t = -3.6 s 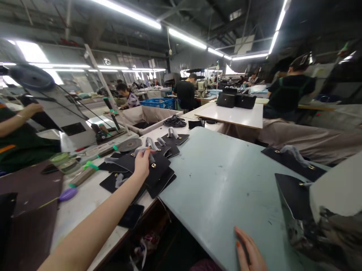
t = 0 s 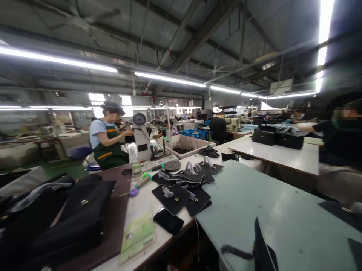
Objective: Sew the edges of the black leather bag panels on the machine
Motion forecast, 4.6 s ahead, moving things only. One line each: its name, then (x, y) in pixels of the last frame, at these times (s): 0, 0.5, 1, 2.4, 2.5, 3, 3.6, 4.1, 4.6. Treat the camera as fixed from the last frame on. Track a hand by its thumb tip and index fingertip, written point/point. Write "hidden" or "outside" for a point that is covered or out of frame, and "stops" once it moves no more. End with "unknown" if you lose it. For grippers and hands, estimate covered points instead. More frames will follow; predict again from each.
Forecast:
black leather panel with wrapped handle: hidden hidden (300, 265) outside outside outside outside (284, 247) (277, 264)

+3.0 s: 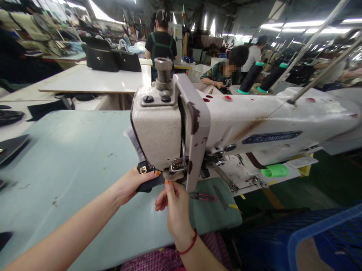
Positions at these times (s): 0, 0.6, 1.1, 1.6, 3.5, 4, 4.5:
black leather panel with wrapped handle: (150, 178) (147, 177) (136, 169) (134, 189) (135, 194) (135, 194) (132, 194)
pink thread snips: (204, 196) (204, 196) (204, 196) (204, 196) (156, 176) (203, 201) (211, 192)
left hand: (160, 174)/(161, 171) (157, 173)/(157, 171) (159, 183)/(154, 182) (168, 191)/(160, 184) (121, 134)/(126, 137) unknown
right hand: (169, 179)/(160, 198) (165, 179)/(157, 196) (169, 179)/(167, 202) (174, 181)/(179, 201) (157, 179)/(159, 182) (203, 205)/(202, 199) (176, 195)/(176, 209)

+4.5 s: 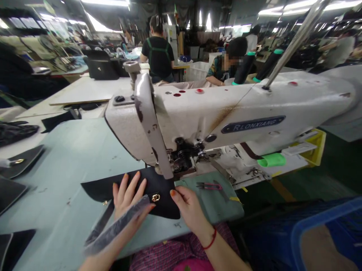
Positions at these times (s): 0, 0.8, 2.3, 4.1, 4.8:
black leather panel with wrapped handle: (136, 192) (135, 213) (126, 200) (122, 199) (123, 198)
left hand: (150, 202)/(146, 183) (147, 204)/(151, 191) (149, 197)/(152, 184) (144, 191)/(150, 179) unknown
right hand: (173, 190)/(175, 203) (171, 188)/(165, 197) (170, 183)/(181, 196) (172, 197)/(171, 215) (171, 193)/(175, 212)

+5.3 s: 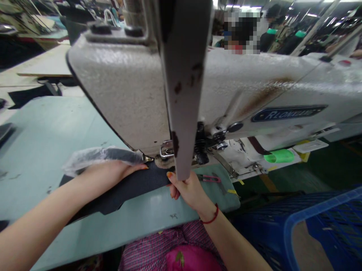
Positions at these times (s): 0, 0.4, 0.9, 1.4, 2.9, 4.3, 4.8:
black leather panel with wrapped handle: (119, 192) (125, 172) (127, 176) (126, 177) (121, 178) (129, 208) (131, 216)
left hand: (140, 166)/(139, 165) (144, 185)/(136, 188) (158, 172)/(153, 191) (164, 173)/(160, 183) (163, 164)/(163, 174) unknown
right hand: (168, 173)/(172, 192) (168, 168)/(171, 188) (170, 170)/(169, 184) (169, 169)/(171, 186) (178, 199)/(174, 212) (161, 169)/(154, 174) (160, 171)/(165, 188)

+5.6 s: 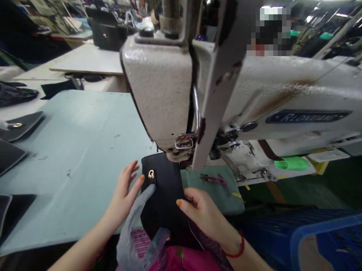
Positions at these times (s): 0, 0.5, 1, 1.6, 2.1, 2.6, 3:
black leather panel with wrapped handle: (165, 199) (169, 223) (169, 223) (170, 215) (171, 205) (167, 192) (161, 185)
left hand: (146, 179)/(143, 163) (171, 195)/(169, 189) (170, 196)/(167, 187) (170, 187)/(169, 184) (168, 171)/(167, 169) (169, 157)/(167, 151) (167, 156)/(166, 148)
right hand: (178, 200)/(186, 209) (179, 211)/(177, 209) (180, 206)/(190, 222) (180, 196)/(183, 211) (178, 179)/(179, 190) (176, 166)/(179, 178) (178, 163)/(181, 178)

